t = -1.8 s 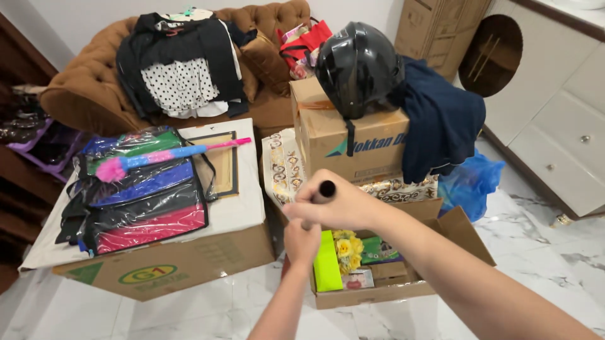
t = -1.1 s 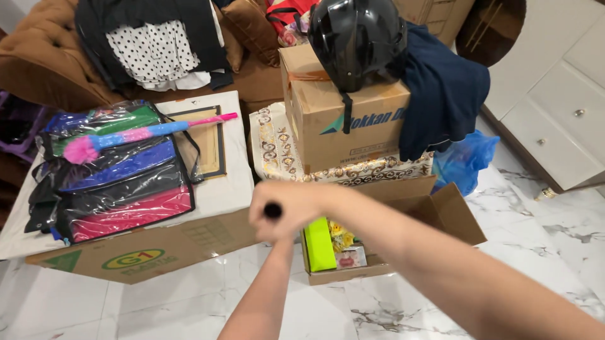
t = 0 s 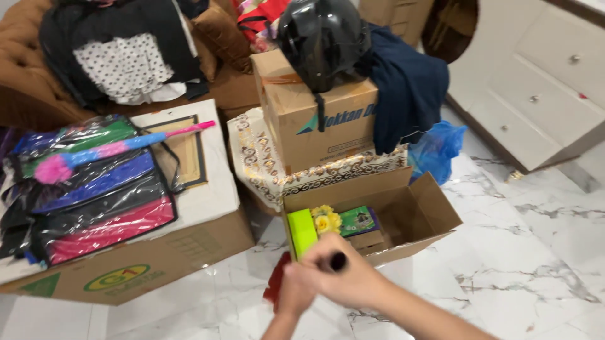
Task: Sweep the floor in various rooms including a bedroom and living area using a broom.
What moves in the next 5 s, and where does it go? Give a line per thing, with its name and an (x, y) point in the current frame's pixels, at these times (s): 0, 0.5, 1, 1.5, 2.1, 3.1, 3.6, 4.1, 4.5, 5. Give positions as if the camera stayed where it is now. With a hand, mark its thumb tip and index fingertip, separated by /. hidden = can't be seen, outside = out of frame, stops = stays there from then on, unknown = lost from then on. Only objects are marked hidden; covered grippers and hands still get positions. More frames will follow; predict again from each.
broom with red head and grey handle: (304, 270) (385, 297) (494, 289) outside outside (586, 203) outside outside outside outside
left hand: (323, 268)/(325, 262) (393, 291)/(392, 299) (480, 288)/(477, 295) (590, 250)/(580, 243) outside (585, 234)/(587, 240) outside (580, 170)/(588, 183) outside outside
right hand: (290, 271)/(322, 284) (409, 279)/(427, 284) (553, 271)/(583, 296) outside outside outside outside outside outside outside

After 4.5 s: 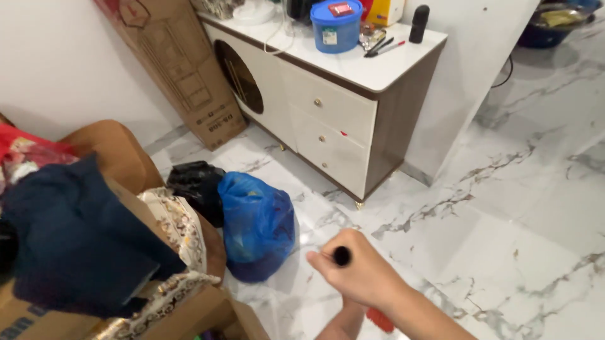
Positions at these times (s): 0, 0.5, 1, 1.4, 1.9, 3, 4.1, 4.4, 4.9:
broom with red head and grey handle: (350, 274) (364, 207) (293, 129) (324, 149) (333, 126) (214, 45) (202, 97) (218, 78) (204, 72)
left hand: (329, 259)/(343, 263) (362, 209)/(371, 205) (317, 138)/(314, 138) (340, 175)/(344, 171) (356, 145)/(358, 143) (236, 64)/(232, 64) (220, 111)/(217, 109) (238, 88)/(236, 89) (225, 84)/(222, 83)
right hand: (311, 256)/(346, 267) (320, 165)/(338, 180) (258, 72)/(280, 95) (297, 99)/(311, 116) (296, 89)/(319, 91) (182, 2)/(198, 17) (209, 82)/(214, 86) (223, 62)/(226, 66) (218, 61)/(216, 62)

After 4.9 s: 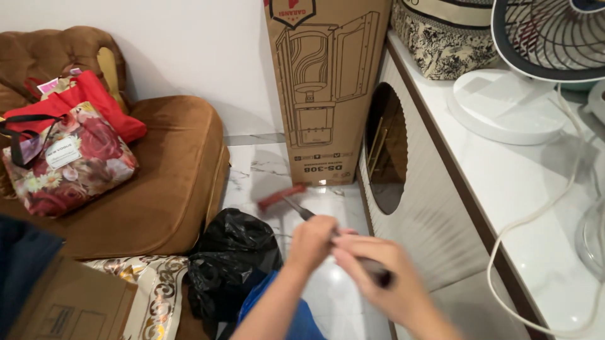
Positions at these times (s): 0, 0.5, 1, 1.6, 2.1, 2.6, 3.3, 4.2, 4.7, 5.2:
broom with red head and grey handle: (308, 216) (294, 213) (323, 227) (361, 328) (352, 251) outside outside outside outside outside
left hand: (337, 236)/(333, 233) (302, 244)/(306, 219) (340, 245)/(337, 235) (431, 337)/outside (374, 278)/(373, 265) outside outside outside outside unknown
right hand: (341, 256)/(338, 249) (306, 245)/(315, 248) (343, 245)/(349, 243) (588, 291)/(576, 324) (375, 305)/(381, 321) outside outside outside outside outside

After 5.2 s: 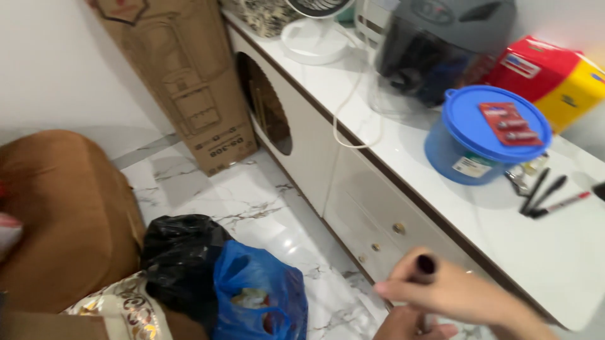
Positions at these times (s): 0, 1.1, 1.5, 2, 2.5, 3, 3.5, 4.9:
broom with red head and grey handle: (424, 288) (192, 134) (164, 141) (162, 138) (160, 117) (139, 141) (153, 125) (262, 198)

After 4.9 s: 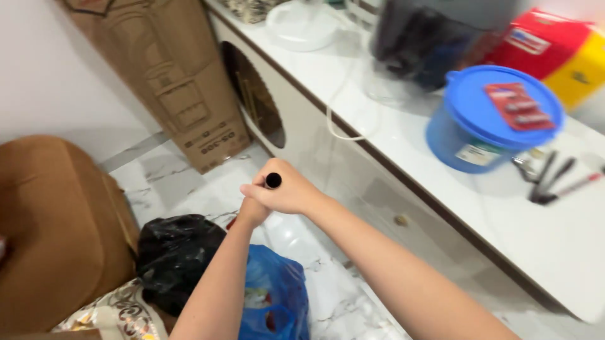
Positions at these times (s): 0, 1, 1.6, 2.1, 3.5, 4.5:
broom with red head and grey handle: (262, 195) outside outside outside outside outside
left hand: (279, 194)/(280, 185) outside outside outside outside outside
right hand: (244, 191)/(265, 196) outside unknown

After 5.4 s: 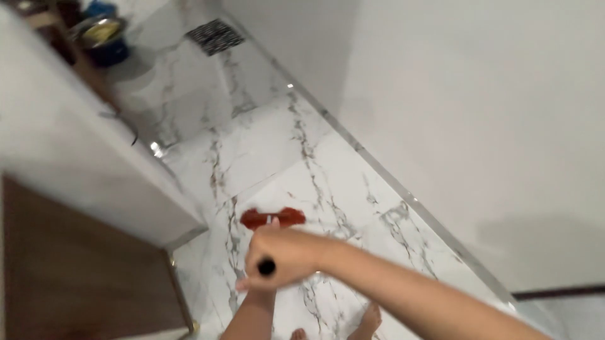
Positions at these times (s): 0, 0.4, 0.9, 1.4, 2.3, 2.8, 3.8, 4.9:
broom with red head and grey handle: (269, 244) (435, 253) outside outside outside outside outside outside
left hand: (270, 234)/(273, 222) (427, 253)/(419, 248) outside outside outside outside outside outside
right hand: (242, 288)/(278, 279) (530, 239)/(515, 258) outside outside outside outside outside outside

